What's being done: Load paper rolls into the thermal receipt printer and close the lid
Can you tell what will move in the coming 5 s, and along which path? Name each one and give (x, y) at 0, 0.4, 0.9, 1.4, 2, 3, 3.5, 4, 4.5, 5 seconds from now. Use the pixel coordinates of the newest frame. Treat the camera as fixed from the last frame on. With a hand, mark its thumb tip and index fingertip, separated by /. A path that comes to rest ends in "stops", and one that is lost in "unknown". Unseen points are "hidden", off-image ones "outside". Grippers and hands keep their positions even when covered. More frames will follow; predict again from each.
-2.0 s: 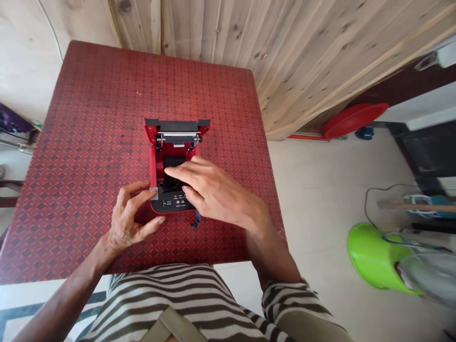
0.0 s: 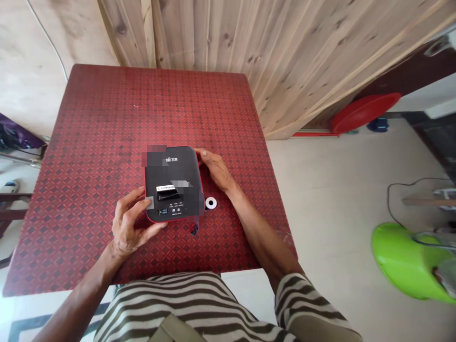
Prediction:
black paper roll with white end: hidden hidden hidden hidden (170, 180) (167, 175) (218, 160) (212, 164) stops
black paper roll with white end: (210, 203) (210, 203) (210, 203) (210, 203) (210, 203) (210, 203) (210, 203) (210, 203) (216, 194) (170, 177)
right hand: (199, 151)/(184, 154) (203, 155)/(185, 159) (203, 156)/(187, 160) (207, 154)/(192, 156) (208, 177)/(201, 174) (172, 176)/(167, 176) (208, 162)/(219, 160) (220, 191)/(221, 182) (212, 207)/(206, 187) (173, 175)/(167, 176)

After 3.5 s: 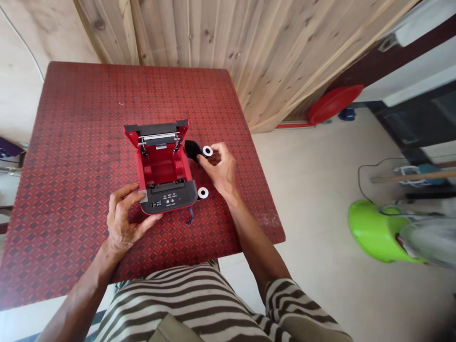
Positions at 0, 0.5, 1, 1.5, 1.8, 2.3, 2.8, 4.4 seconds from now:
black paper roll with white end: (202, 193) (202, 193) (207, 182) (163, 172) (163, 172) (162, 173) (164, 177) hidden
left hand: (159, 211)/(142, 194) (159, 211)/(143, 192) (160, 212)/(143, 193) (161, 213)/(143, 194) (161, 213)/(143, 193) (152, 218)/(139, 188) (154, 165)/(136, 116) (157, 217)/(141, 196)
right hand: (198, 155)/(208, 153) (211, 182)/(212, 173) (204, 195)/(197, 176) (164, 169)/(159, 171) (164, 168)/(158, 171) (165, 195)/(163, 194) (175, 196)/(167, 195) (142, 280)/(150, 282)

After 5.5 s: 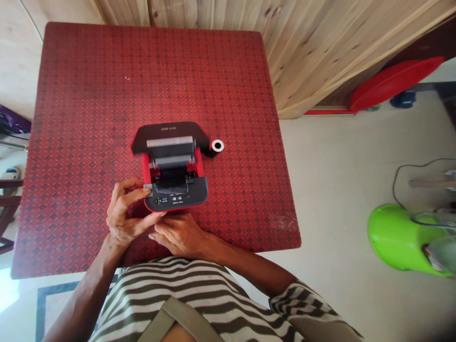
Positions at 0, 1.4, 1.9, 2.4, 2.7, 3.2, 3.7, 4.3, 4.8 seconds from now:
black paper roll with white end: (217, 147) (217, 147) (217, 147) (217, 147) (217, 147) (232, 196) (168, 158) (167, 166) (169, 165)
black paper roll with white end: (173, 173) (194, 171) (214, 182) (216, 188) (215, 187) hidden hidden hidden hidden
left hand: (163, 207)/(148, 191) (164, 208)/(146, 190) (164, 207)/(146, 189) (164, 206)/(146, 189) (163, 206)/(146, 188) (164, 207)/(147, 188) (164, 208)/(148, 189) (159, 212)/(145, 189) (146, 127)/(127, 66)
right hand: (148, 237)/(157, 235) (188, 182)/(187, 167) (206, 192)/(210, 182) (210, 201)/(214, 181) (221, 163)/(225, 146) (220, 215)/(199, 178) (171, 156)/(166, 159) (169, 183)/(157, 175) (171, 185)/(174, 185)

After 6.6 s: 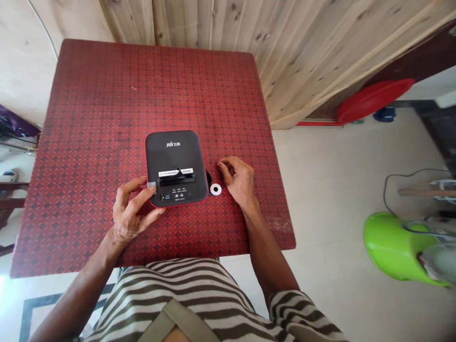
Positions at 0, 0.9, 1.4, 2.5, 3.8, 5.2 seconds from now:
black paper roll with white end: hidden (177, 169) (172, 163) (217, 150) (214, 154) (214, 154)
black paper roll with white end: (214, 188) (214, 188) (214, 188) (214, 188) (225, 215) hidden
right hand: (220, 163)/(216, 167) (219, 163)/(217, 168) (176, 160)/(174, 162) (208, 152)/(218, 149) (219, 218)/(205, 204) unknown

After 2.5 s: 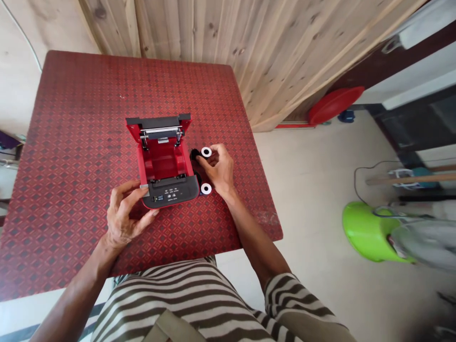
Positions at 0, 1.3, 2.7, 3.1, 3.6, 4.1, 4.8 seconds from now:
black paper roll with white end: (205, 189) (215, 209) hidden (164, 168) (164, 168) (166, 168) hidden
left hand: (157, 207)/(146, 188) (160, 208)/(144, 187) (162, 208)/(147, 186) (161, 208)/(146, 187) (161, 207)/(147, 186) (141, 180)/(104, 132) (169, 212)/(170, 172)
right hand: (197, 155)/(207, 152) (210, 212)/(197, 200) unknown

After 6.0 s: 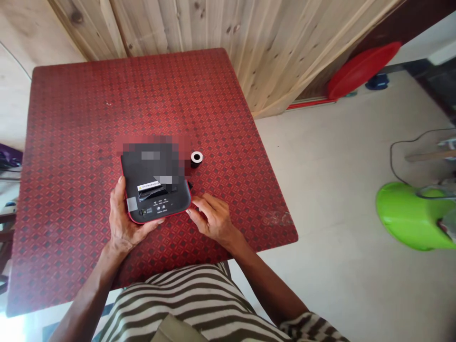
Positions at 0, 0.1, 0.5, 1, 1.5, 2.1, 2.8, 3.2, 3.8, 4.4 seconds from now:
black paper roll with white end: (196, 159) (196, 159) (196, 159) (196, 159) (196, 159) (196, 159) (196, 159) (196, 159) (195, 157) (181, 174)
black paper roll with white end: hidden hidden hidden hidden (158, 184) (153, 174) (202, 176) (198, 192) stops
left hand: (163, 219)/(120, 182) (164, 219)/(120, 181) (160, 222)/(117, 193) (150, 219)/(132, 204) (152, 219)/(134, 205) (150, 219)/(132, 203) stops
right hand: (188, 208)/(188, 205) (188, 208)/(188, 206) (189, 207)/(189, 206) (193, 204)/(192, 208) (206, 201)/(195, 204) (151, 169)/(149, 173) (198, 186)/(199, 174) (194, 198)/(195, 192) (192, 166)/(190, 156) (184, 184)/(165, 168)

